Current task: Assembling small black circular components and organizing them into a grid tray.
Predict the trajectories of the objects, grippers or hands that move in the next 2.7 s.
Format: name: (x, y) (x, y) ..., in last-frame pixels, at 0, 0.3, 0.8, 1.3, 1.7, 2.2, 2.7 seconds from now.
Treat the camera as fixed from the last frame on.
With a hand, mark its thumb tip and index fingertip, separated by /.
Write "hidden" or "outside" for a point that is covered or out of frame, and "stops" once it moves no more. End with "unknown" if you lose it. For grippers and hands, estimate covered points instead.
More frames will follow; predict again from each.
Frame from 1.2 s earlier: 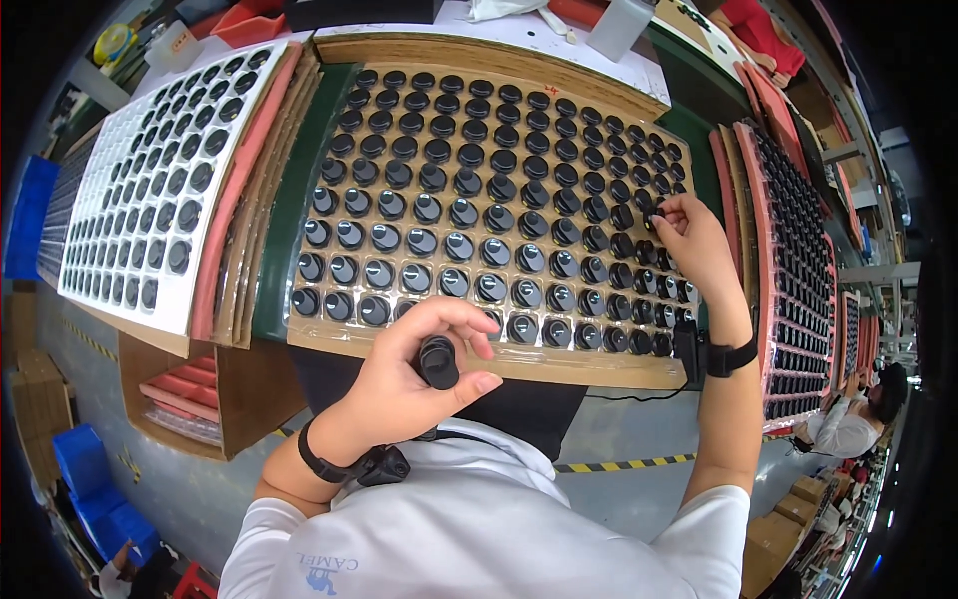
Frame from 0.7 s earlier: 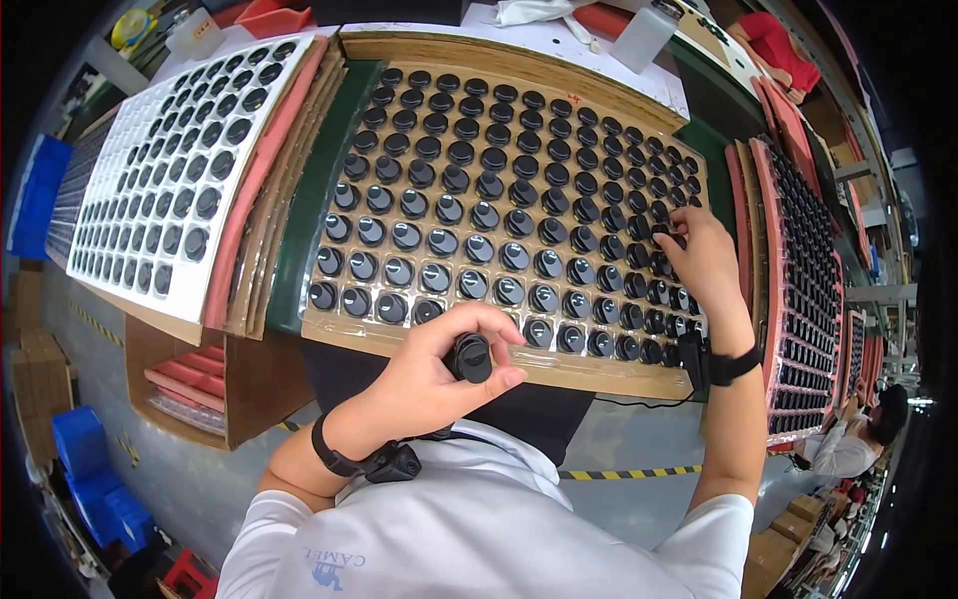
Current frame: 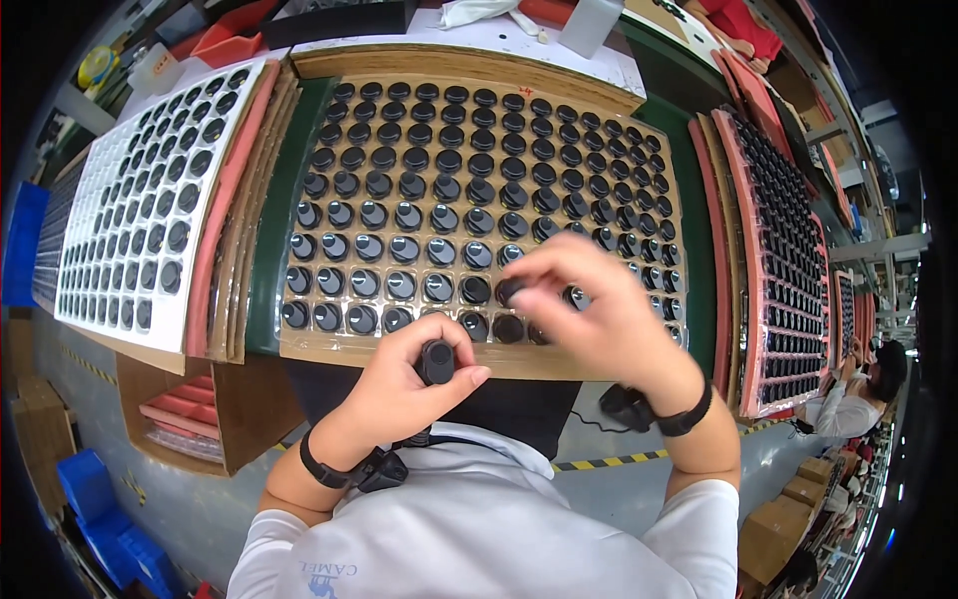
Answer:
stack of black round caps: (436, 361) (427, 355) (424, 358) (400, 357) (411, 367) stops
black circular component: hidden (658, 218) (570, 283) (466, 361) stops
small black round cap: hidden hidden hidden (515, 349) (491, 360) (511, 360) (489, 357)
left hand: (481, 376)/(468, 362) (478, 372)/(461, 361) (480, 372)/(477, 336) (467, 384)/(474, 335) (476, 387)/(469, 335) (476, 402)/(467, 341) (475, 396)/(468, 340)
right hand: (531, 303)/(524, 272) (653, 222)/(656, 206) (585, 294)/(588, 265) (520, 352)/(498, 333) (516, 369)/(508, 329) (497, 365)/(491, 341) (506, 361)/(491, 335)

